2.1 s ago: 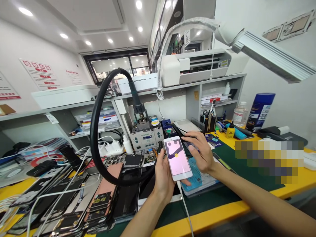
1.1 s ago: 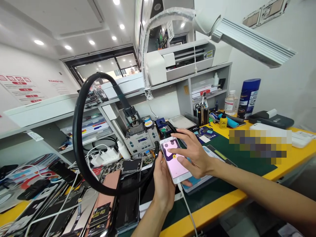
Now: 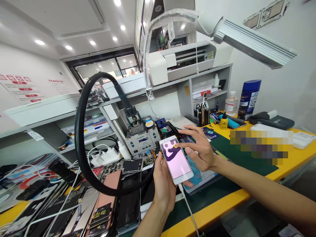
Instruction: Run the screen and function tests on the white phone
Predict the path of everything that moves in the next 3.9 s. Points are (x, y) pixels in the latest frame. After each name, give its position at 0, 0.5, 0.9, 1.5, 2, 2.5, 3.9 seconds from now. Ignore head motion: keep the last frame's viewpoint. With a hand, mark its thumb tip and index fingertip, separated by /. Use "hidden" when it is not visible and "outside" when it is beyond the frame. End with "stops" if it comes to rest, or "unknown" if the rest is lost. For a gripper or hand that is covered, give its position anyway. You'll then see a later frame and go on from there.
white smartphone: (176, 160) (174, 158) (171, 157) stops
left hand: (163, 152)/(177, 147) (162, 151)/(176, 146) (159, 149)/(172, 143) (159, 150)/(172, 145) (158, 150)/(171, 145) (158, 150)/(169, 144) (158, 150)/(172, 145)
right hand: (188, 149)/(177, 146) (189, 151)/(179, 150) (183, 161)/(173, 157) (182, 165)/(173, 163) (181, 170)/(170, 167) (178, 174)/(166, 168) (184, 154)/(174, 152)

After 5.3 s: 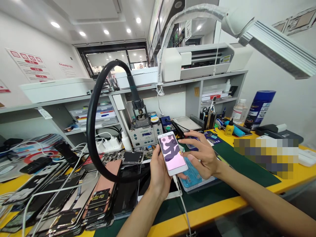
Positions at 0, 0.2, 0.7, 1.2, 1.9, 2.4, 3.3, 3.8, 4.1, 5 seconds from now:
right hand: (191, 157)/(182, 157) (191, 157)/(182, 157) (192, 158)/(185, 160) (189, 162)/(180, 160) (187, 168)/(178, 165) (190, 164)/(182, 163) (185, 168)/(176, 163) (183, 180)/(172, 174) (186, 174)/(176, 168) (186, 149)/(175, 145)

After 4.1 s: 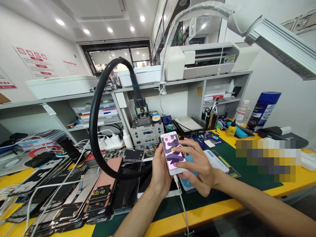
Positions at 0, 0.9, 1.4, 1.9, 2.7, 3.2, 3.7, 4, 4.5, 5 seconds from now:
white charging cable: (183, 205) (184, 206) (186, 203) (189, 212) (188, 215) stops
left hand: (164, 144)/(176, 143) (165, 142)/(180, 145) (166, 142)/(180, 145) (167, 145)/(182, 145) (167, 145)/(181, 144) (168, 146)/(182, 144) stops
right hand: (187, 173)/(177, 167) (187, 149)/(176, 144) (183, 165)/(174, 145) (178, 166)/(174, 145) (179, 170)/(173, 147) (179, 152)/(174, 148) (180, 162)/(172, 148) (180, 162)/(172, 148) (182, 161)/(174, 149) (182, 157)/(175, 149)

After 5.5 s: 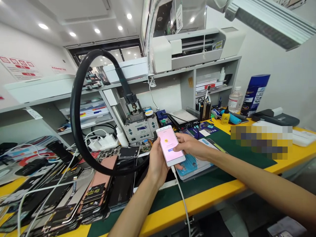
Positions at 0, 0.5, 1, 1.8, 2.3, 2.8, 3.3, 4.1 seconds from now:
right hand: (174, 152)/(166, 140) (173, 147)/(167, 139) (173, 146)/(167, 140) (167, 143)/(168, 143) (168, 137)/(170, 144) (171, 141)/(168, 141) stops

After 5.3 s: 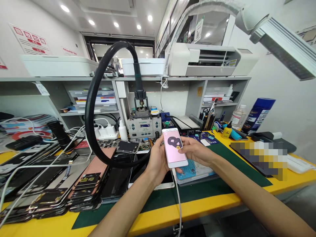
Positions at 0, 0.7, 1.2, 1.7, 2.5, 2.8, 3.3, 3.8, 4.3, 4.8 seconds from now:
white smartphone: (175, 147) (176, 148) (176, 149) (176, 150) (179, 150) (181, 150) stops
left hand: (166, 135)/(180, 139) (167, 136)/(181, 138) (169, 137)/(181, 139) (169, 137)/(183, 141) (170, 137)/(185, 140) (173, 138)/(186, 140) (172, 137)/(187, 141) (171, 137)/(189, 143) (173, 137)/(191, 147) (170, 136)/(189, 144)
right hand: (177, 151)/(170, 142) (172, 145)/(171, 143) (171, 153)/(171, 145) (167, 150)/(172, 146) (169, 146)/(173, 147) (169, 142)/(173, 147) (173, 140)/(172, 146) (175, 138)/(175, 138) (175, 134)/(177, 136) (179, 133)/(181, 135)

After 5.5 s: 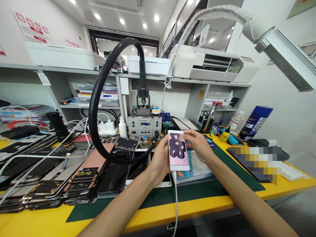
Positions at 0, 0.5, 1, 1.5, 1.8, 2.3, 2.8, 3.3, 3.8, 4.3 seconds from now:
white smartphone: (178, 150) (178, 150) (176, 149) (168, 139) (164, 137) (165, 139) (165, 140) (171, 146) stops
white charging cable: (177, 203) (177, 204) (177, 203) (176, 197) (171, 193) (166, 196) (166, 196) (172, 198) (173, 199) (172, 200)
left hand: (169, 135)/(186, 144) (169, 135)/(186, 144) (167, 135)/(184, 142) (156, 130)/(174, 133) (153, 130)/(171, 132) (160, 133)/(173, 134) (160, 133)/(173, 135) (167, 138)/(177, 138) stops
right hand: (180, 135)/(182, 133) (181, 134)/(182, 132) (183, 135)/(183, 132) (189, 131)/(185, 132) (185, 135)/(180, 137) (184, 149)/(175, 148) (183, 156)/(173, 152) (184, 148)/(174, 144) (183, 143)/(175, 138) (182, 152)/(172, 151)

